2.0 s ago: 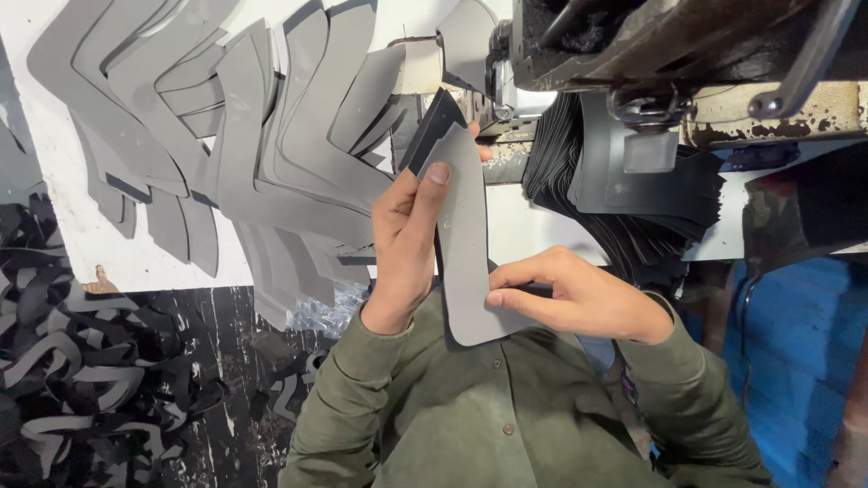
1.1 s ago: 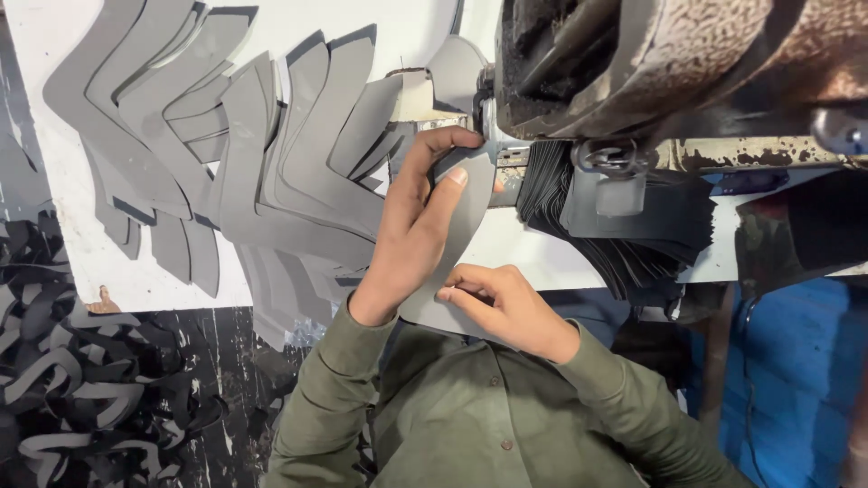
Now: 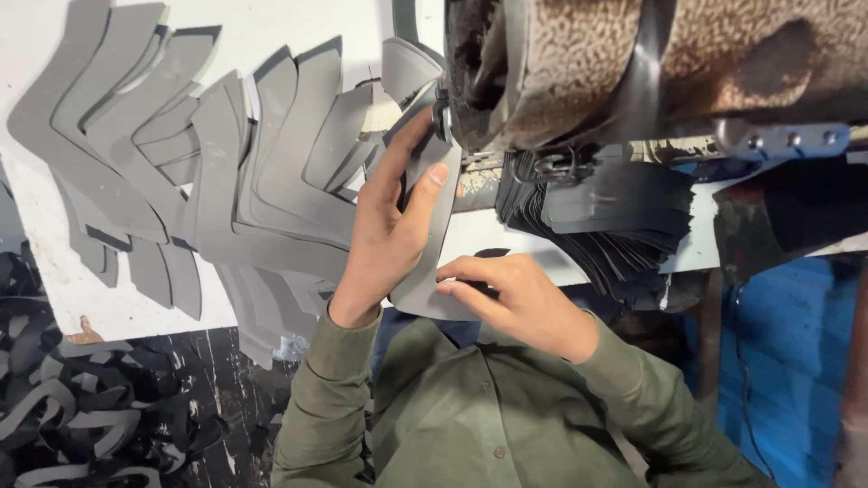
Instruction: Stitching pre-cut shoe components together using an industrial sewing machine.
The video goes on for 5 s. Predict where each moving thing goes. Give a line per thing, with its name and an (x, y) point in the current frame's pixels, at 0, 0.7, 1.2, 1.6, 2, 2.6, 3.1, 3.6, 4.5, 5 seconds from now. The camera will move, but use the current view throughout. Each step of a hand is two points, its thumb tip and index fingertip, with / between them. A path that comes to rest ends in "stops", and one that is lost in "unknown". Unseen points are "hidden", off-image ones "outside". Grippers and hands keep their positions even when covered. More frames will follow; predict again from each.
grey and black layered shoe piece: (430, 251) (448, 245) (436, 196) (437, 182) (453, 175) (429, 149) (419, 133) (386, 61) (422, 127) (422, 127)
black curved leather piece: hidden hidden hidden hidden hidden hidden hidden (543, 217) (530, 224) (562, 211)
left hand: (439, 170)/(429, 113) (456, 170)/(437, 117) (446, 212)/(427, 161) (451, 217)/(430, 173) (427, 161)/(419, 124) (427, 160)/(423, 124) (424, 186)/(420, 151) (428, 127)/(423, 99) (533, 262)/(545, 273) (367, 222)/(363, 215)
right hand: (453, 286)/(442, 277) (473, 267)/(470, 259) (480, 224)/(476, 204) (495, 192)/(503, 183) (501, 182)/(500, 167) (463, 213)/(452, 217) (462, 188)/(452, 188) (541, 171)/(555, 189) (572, 218)/(592, 211) (601, 223)/(620, 232)

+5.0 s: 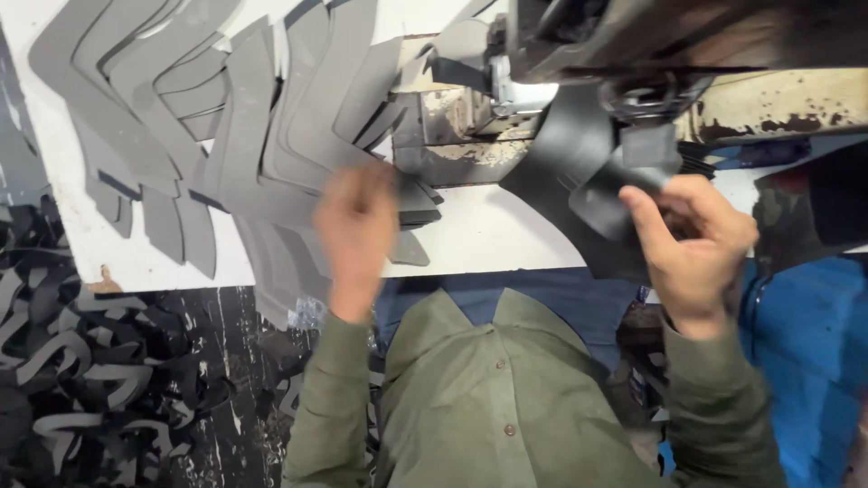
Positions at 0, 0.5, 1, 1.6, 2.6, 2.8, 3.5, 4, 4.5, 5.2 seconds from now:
grey curved shoe lining: (309, 133) (297, 138) (437, 246) (467, 215) (458, 204) (454, 209) (481, 177) (471, 140) (500, 127) (470, 103)
black curved leather piece: (590, 176) (527, 196) (392, 141) (476, 136) (430, 130) (430, 124) (488, 222) (447, 176) (514, 172) (444, 109)
left hand: (385, 177)/(381, 171) (278, 165)/(289, 152) (399, 196)/(433, 179) (464, 156)/(471, 117) (476, 126)/(469, 78) (477, 115)/(469, 81) (482, 108)/(475, 65) (479, 163)/(462, 122) (469, 98)/(462, 55) (466, 119)/(456, 74)
right hand: (630, 191)/(650, 202) (520, 226)/(514, 222) (469, 294)/(473, 291) (454, 274)/(450, 269) (459, 249)/(456, 246) (465, 244)/(457, 238) (509, 176)/(502, 167) (532, 139)/(539, 128) (538, 136)/(551, 121) (499, 170)/(483, 175)

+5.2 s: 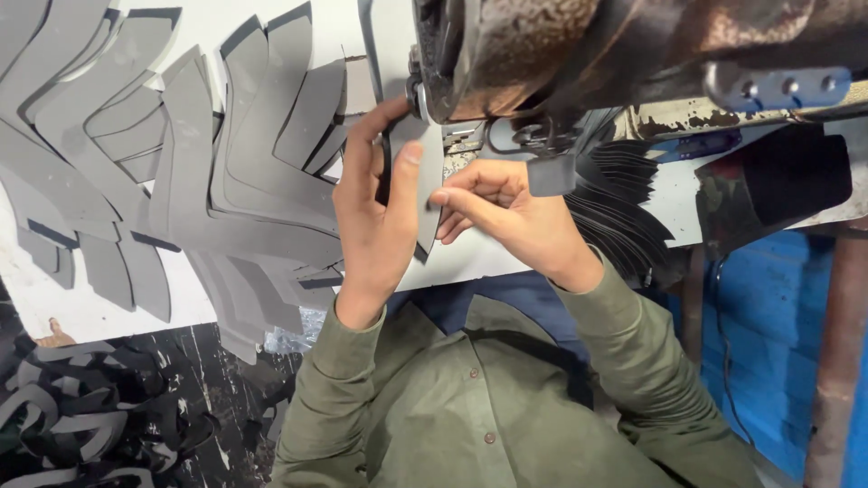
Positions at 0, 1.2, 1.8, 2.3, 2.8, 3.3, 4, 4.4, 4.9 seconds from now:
grey curved shoe lining: (414, 133) (327, 44) (369, 81) stops
black curved leather piece: (387, 142) (366, 108) (391, 110) (391, 110) (391, 110) (391, 110) (391, 110) hidden hidden
grey curved shoe lining: (255, 156) (255, 156) (268, 159) (261, 148) (383, 204) (418, 289) (411, 253) (403, 241) (404, 251)
black curved leather piece: (509, 138) (506, 193) (585, 196) (512, 206) (426, 268) (383, 170) (390, 162) (376, 142) (417, 322)
left hand: (411, 149)/(395, 106) (395, 102)/(391, 82) (281, 186)/(231, 171) (247, 171)/(228, 175) (357, 263)/(358, 246) (367, 212)/(404, 177) (411, 167)/(416, 142) (405, 139)/(397, 124) (417, 160)/(411, 110)
right hand: (450, 196)/(436, 201) (535, 243)/(531, 192) (591, 181)/(599, 179) (523, 232)/(518, 217) (398, 270)/(387, 257) (460, 331)/(449, 329) (411, 302)/(410, 305) (418, 284)/(410, 287) (422, 279)/(419, 284)

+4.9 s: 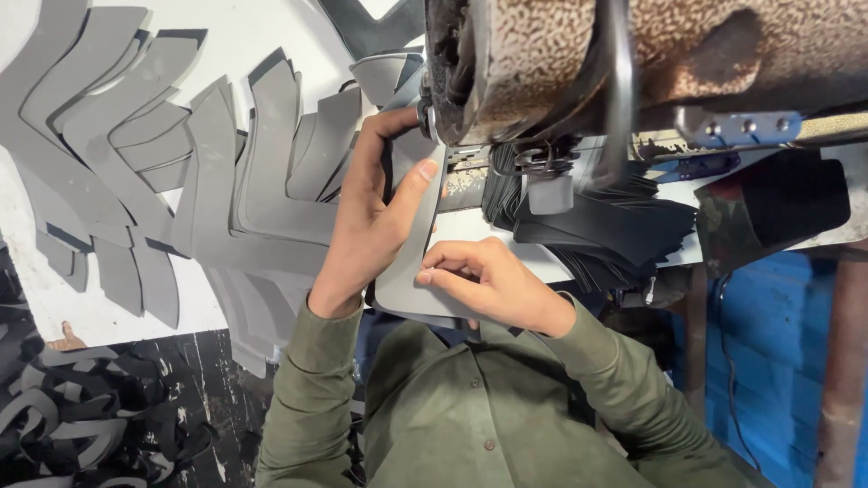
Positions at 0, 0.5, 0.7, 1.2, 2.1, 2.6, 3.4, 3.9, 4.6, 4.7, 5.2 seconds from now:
grey curved shoe lining: (411, 251) (409, 243) (414, 240) (414, 249) (427, 231) (415, 182) (434, 169) (419, 151) (410, 125) (406, 111) (353, 56)
black curved leather piece: (420, 320) (414, 330) (404, 301) (402, 306) (425, 283) (391, 236) (458, 254) (407, 265) (428, 211) (427, 202) (362, 126)
black curved leather piece: (570, 225) (570, 225) (570, 225) (570, 225) hidden hidden hidden hidden hidden hidden (518, 219)
left hand: (425, 166)/(420, 118) (417, 172)/(425, 119) (422, 176)/(422, 119) (422, 168)/(415, 124) (429, 157)/(416, 116) (438, 224)/(412, 177) (403, 134)/(403, 110) (416, 149)/(403, 116) (415, 175)/(408, 136) (417, 161)/(413, 125) (391, 101)/(387, 90)
right hand: (426, 280)/(423, 285) (435, 286)/(427, 287) (434, 267)/(429, 264) (442, 267)/(435, 264) (453, 240)/(447, 235) (455, 196)/(455, 192) (469, 193)/(469, 184) (447, 215)/(436, 214) (450, 189)/(439, 193) (450, 189)/(441, 193) (513, 185)/(506, 185)

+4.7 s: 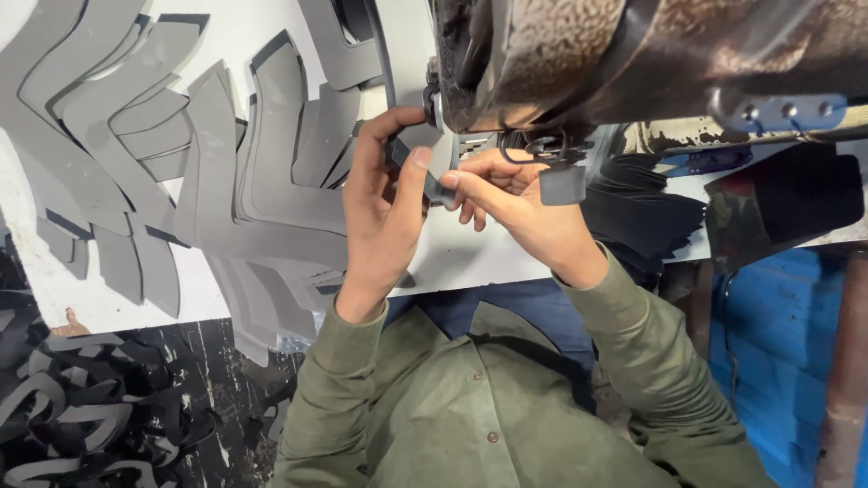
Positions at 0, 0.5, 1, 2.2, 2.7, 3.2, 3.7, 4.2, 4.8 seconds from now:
grey curved shoe lining: (414, 102) (361, 44) (383, 67) (383, 67) (383, 67) (383, 67) (383, 67) hidden hidden
black curved leather piece: (437, 192) (372, 113) (396, 119) (396, 119) (396, 119) (396, 119) (396, 119) hidden hidden
grey curved shoe lining: (271, 183) (271, 183) (278, 174) (415, 293) (435, 250) (423, 242) (420, 244) (438, 231) (432, 174)
black curved leather piece: hidden (528, 211) (575, 216) (376, 173) (432, 183) (399, 164) (395, 168) (443, 281) (415, 222)
left hand: (425, 153)/(421, 115) (399, 91)/(395, 80) (303, 194)/(252, 184) (375, 221)/(419, 202) (424, 210)/(429, 166) (421, 169)/(424, 139) (431, 163)/(422, 125) (438, 155)/(420, 113) (449, 208)/(427, 167)
right hand: (458, 181)/(449, 186) (522, 177)/(514, 178) (600, 186)/(616, 185) (456, 333)/(462, 329) (432, 306)/(426, 300) (423, 294)/(421, 291) (434, 279)/(428, 271) (465, 243)/(459, 233) (486, 177)/(493, 160)

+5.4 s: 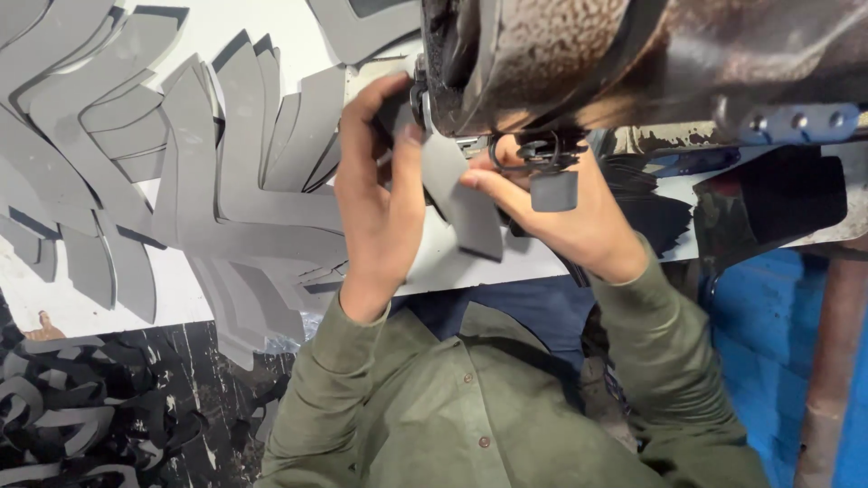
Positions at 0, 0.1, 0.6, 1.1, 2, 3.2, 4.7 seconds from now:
grey curved shoe lining: (442, 160) (436, 150) (417, 139) (403, 103) (388, 70) (388, 70) hidden
black curved leather piece: (477, 253) (446, 258) (422, 265) (430, 198) (391, 110) (391, 110) hidden
grey curved shoe lining: (241, 190) (241, 190) (241, 190) (241, 190) (235, 185) (401, 288) (405, 241)
black curved leather piece: hidden hidden hidden hidden (543, 209) (354, 178) (371, 163)
left hand: (412, 130)/(400, 92) (421, 147)/(404, 102) (411, 154)/(406, 114) (411, 159)/(405, 123) (261, 194)/(217, 170) (358, 219)/(399, 196) (409, 159)/(401, 116)
right hand: (474, 178)/(503, 174) (468, 195)/(463, 187) (449, 201)/(437, 203) (451, 162)/(442, 154) (558, 203)/(581, 194) (441, 332)/(442, 328) (426, 275)/(418, 270)

